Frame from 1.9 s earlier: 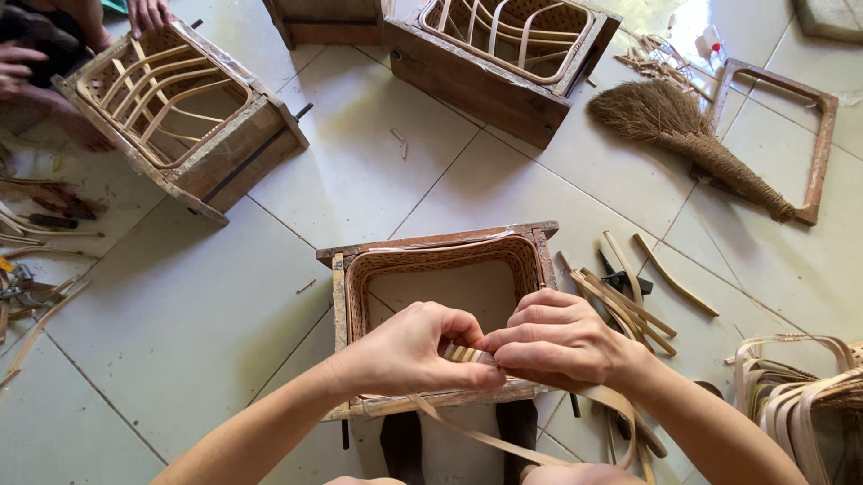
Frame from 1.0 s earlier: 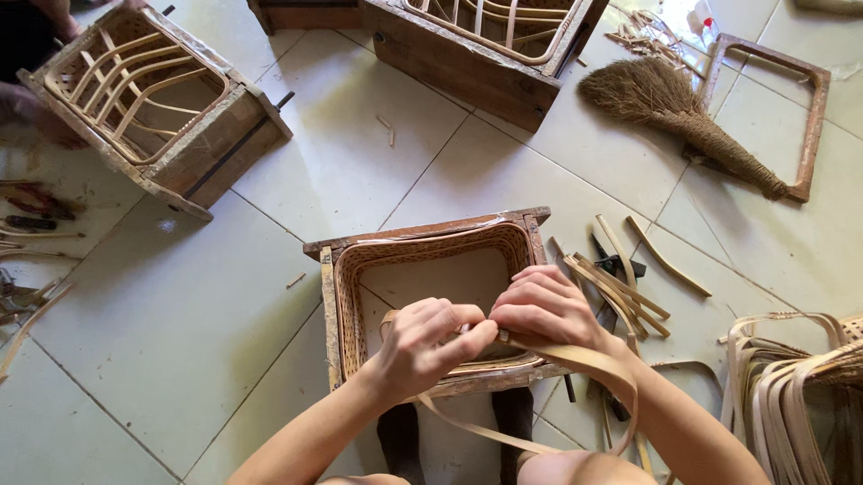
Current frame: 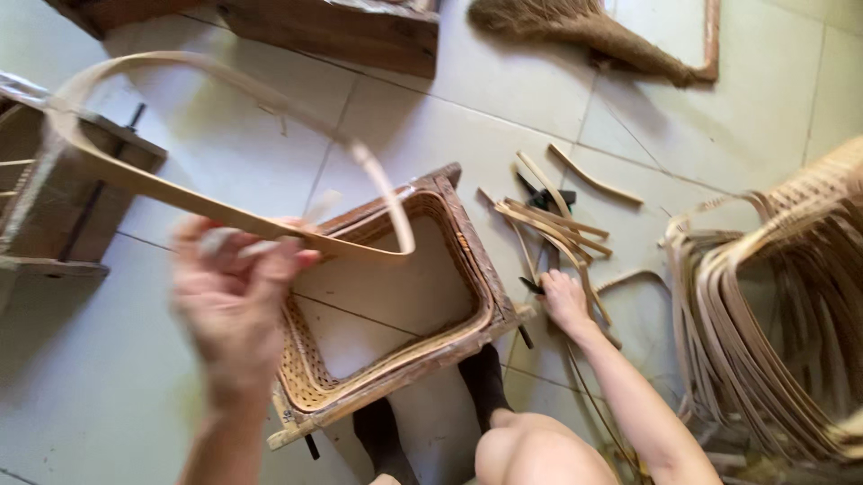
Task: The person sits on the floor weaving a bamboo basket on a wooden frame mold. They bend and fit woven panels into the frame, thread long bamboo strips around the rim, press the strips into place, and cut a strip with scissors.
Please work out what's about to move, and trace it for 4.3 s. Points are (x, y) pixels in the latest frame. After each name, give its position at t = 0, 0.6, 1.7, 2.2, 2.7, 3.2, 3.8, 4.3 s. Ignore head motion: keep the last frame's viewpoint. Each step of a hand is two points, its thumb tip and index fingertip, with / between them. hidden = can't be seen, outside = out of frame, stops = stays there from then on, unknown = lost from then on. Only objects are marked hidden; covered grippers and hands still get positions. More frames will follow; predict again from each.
wooden frame mold with woven basket: (384, 303) (384, 303) (384, 303) (384, 303) (384, 303) (360, 280) (365, 290) (368, 288)
rectangular bamboo rim hoop: (256, 226) (395, 265) (249, 262) (269, 308) (267, 320) (271, 320) (266, 331) (270, 329)
knife with wooden handle: (556, 294) (486, 357) hidden (561, 300) stops
left hand: (280, 241)/(243, 221) (403, 283)/(392, 266) (242, 285)/(252, 233) (290, 369)/(275, 346) (320, 385)/(312, 376) (344, 400)/(316, 380) (341, 413)/(316, 393) (343, 412)/(317, 395)
right hand: (535, 291)/(540, 279) (446, 295)/(413, 254) (487, 284)/(473, 270) (413, 356)/(363, 354) (384, 364)/(345, 366) (363, 364)/(346, 364) (450, 196)/(459, 185) (444, 196)/(458, 192)

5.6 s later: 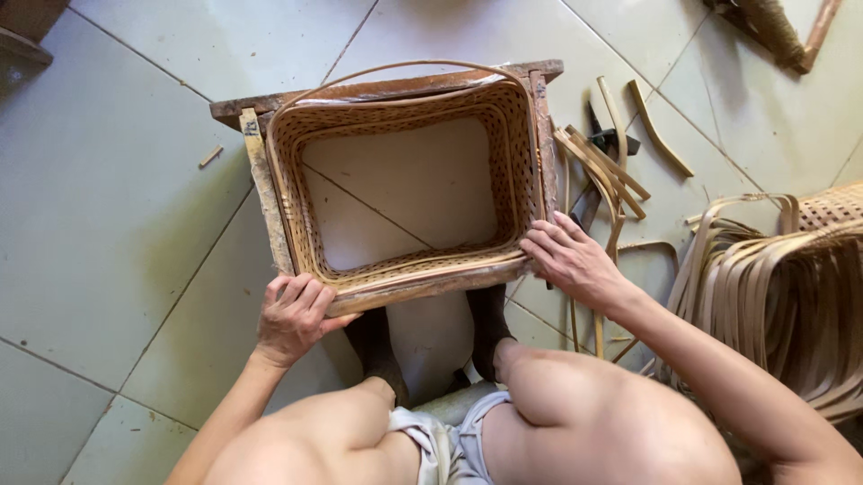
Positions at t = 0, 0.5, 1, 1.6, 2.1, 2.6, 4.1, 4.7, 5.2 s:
wooden frame mold with woven basket: (402, 189) (398, 195) (393, 200) (397, 206) (408, 202) (408, 203) (382, 209) (386, 206) (396, 200)
rectangular bamboo rim hoop: (283, 209) (283, 217) (277, 227) (283, 215) (284, 219) (290, 228) (276, 225) (279, 215) (287, 212)
left hand: (353, 312)/(329, 291) (351, 320)/(326, 298) (351, 325)/(322, 307) (360, 326)/(331, 305) (291, 223)/(274, 220) (284, 178)/(255, 176) (415, 171)/(409, 174) (415, 159)/(414, 157) (422, 151)/(419, 148)
right hand: (537, 279)/(525, 238) (524, 272)/(518, 256) (512, 280)/(517, 268) (458, 141)/(439, 118) (399, 133)/(390, 128) (407, 165)/(400, 158) (533, 192)/(534, 180) (525, 197)/(535, 191) (545, 289)/(528, 260)

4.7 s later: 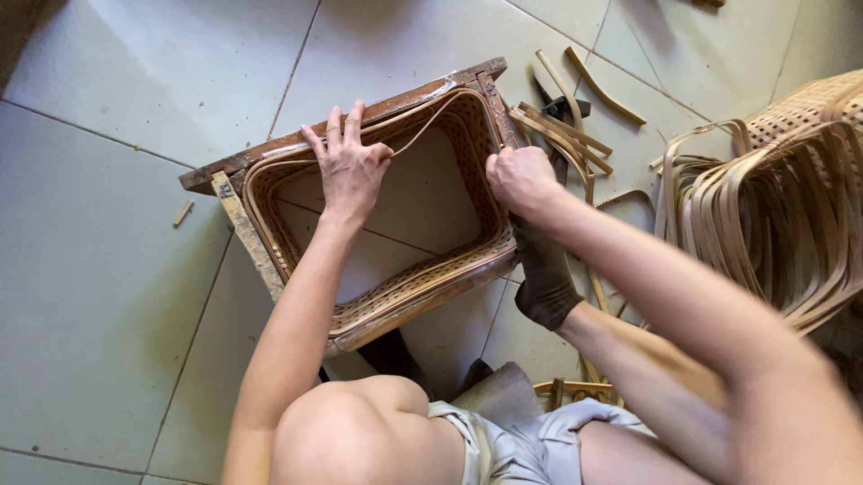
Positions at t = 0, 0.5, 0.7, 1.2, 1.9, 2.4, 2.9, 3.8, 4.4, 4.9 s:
wooden frame mold with woven basket: (371, 213) (380, 205) (387, 202) (400, 194) (396, 193) (393, 195) (395, 197) (384, 210) (360, 204) (300, 181)
rectangular bamboo rim hoop: (271, 245) (278, 240) (281, 232) (288, 212) (289, 205) (287, 206) (287, 205) (302, 229) (288, 207) (198, 138)
left hand: (388, 161)/(387, 159) (393, 151)/(390, 150) (397, 156)/(388, 118) (428, 138)/(377, 93) (423, 129)/(378, 97) (420, 129)/(380, 103) (416, 127)/(380, 93) (448, 264)/(443, 261) (410, 316)/(434, 253) (318, 305)/(337, 253)
right hand: (500, 171)/(508, 164) (540, 252)/(518, 228) (513, 261)/(506, 241) (411, 295)/(414, 279) (404, 280)/(412, 271) (400, 278)/(408, 268) (413, 279)/(416, 265) (528, 238)/(529, 230) (609, 148)/(608, 139) (602, 230)/(600, 223)

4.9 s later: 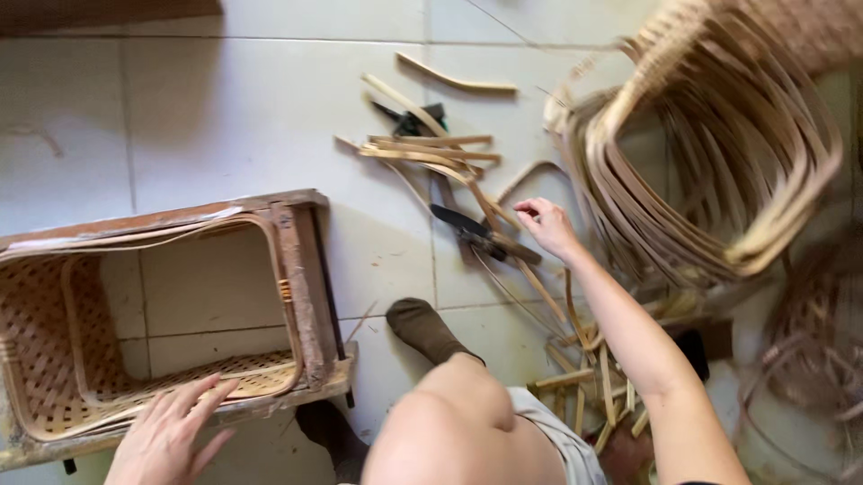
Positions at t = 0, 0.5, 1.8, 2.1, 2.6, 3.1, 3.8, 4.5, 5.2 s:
wooden frame mold with woven basket: (162, 321) (181, 328) (276, 310) (279, 309) (278, 308) (277, 316) (276, 315) (104, 470) (104, 470)
rectangular bamboo rim hoop: (11, 350) (11, 350) (138, 327) (145, 322) (136, 323) (147, 303) (147, 298) (155, 453) (210, 461)
long curved bamboo strip: hidden hidden (411, 317) (497, 166) (394, 196) (403, 222) (409, 216) (387, 224) (359, 235)
left hand: (233, 425)/(233, 368) (342, 366)/(303, 339) (400, 345)/(389, 329) (362, 336)/(355, 320) (224, 326)/(225, 308) (153, 363)/(114, 343) (130, 350)/(115, 339) outside outside
right hand: (516, 211)/(514, 203) (506, 223)/(510, 209) (234, 263)/(192, 251) (387, 140)/(392, 127) (292, 250)/(275, 224) (263, 238)/(242, 234) (290, 238)/(286, 233) outside outside

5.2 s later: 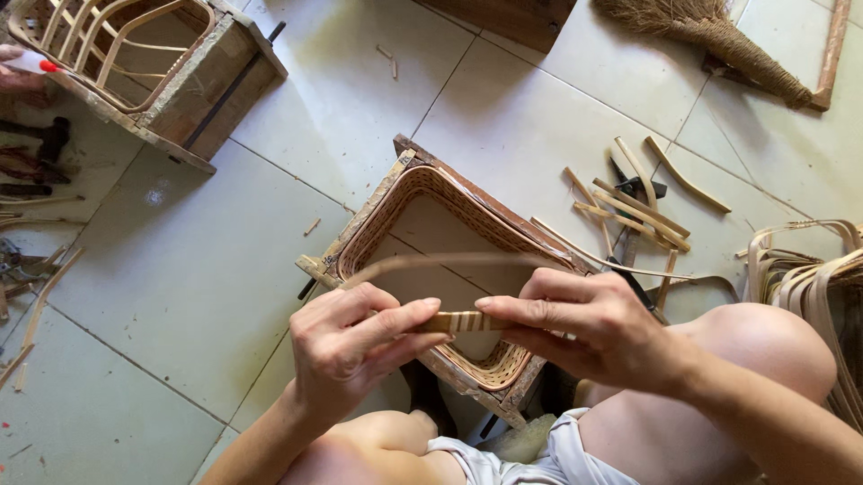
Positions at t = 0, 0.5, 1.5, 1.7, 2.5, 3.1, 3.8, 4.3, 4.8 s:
wooden frame mold with woven basket: (445, 276) (445, 276) (455, 240) (453, 200) (455, 191) (465, 194) (457, 223) (454, 229) (446, 233)
rectangular bamboo rim hoop: (465, 322) (466, 324) (201, 194) (212, 198) (377, 97) (362, 195) (366, 248) (364, 258) (348, 260)
left hand: (441, 334)/(432, 302) (444, 337)/(431, 303) (205, 233)/(213, 215) (215, 232)/(225, 214) (340, 218)/(319, 190) (388, 273)/(377, 249) (416, 336)/(398, 313) (421, 338)/(399, 322) (420, 340)/(394, 328)
right hand: (510, 337)/(484, 305) (512, 337)/(480, 303) (471, 344)/(446, 304) (497, 294)/(464, 264) (473, 231)/(470, 234) (438, 270)/(416, 256) (455, 304)/(440, 300) (455, 313)/(439, 310) (527, 231)/(508, 218)

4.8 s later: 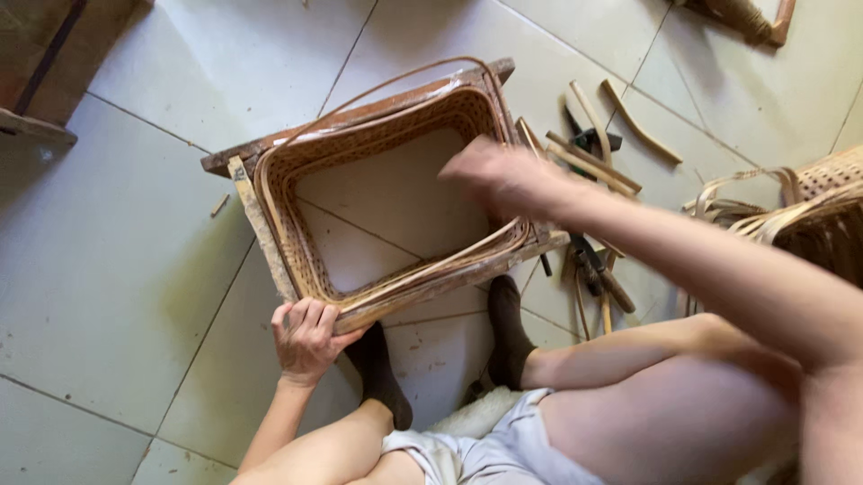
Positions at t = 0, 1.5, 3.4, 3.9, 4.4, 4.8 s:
wooden frame mold with woven basket: (384, 199) (416, 167) hidden (397, 211) (408, 194) (414, 192)
rectangular bamboo rim hoop: (272, 236) (295, 203) hidden (290, 257) (302, 230) (307, 227)
small hammer with dark head: hidden hidden outside (612, 445) (613, 387) (460, 225)
left hand: (364, 322)/(333, 313) (370, 296)/(341, 273) unknown
right hand: (475, 197)/(453, 182) (523, 233)/(507, 206) (531, 473)/(545, 467) (599, 415)/(588, 392) (590, 346)/(568, 322) (433, 180)/(403, 180)

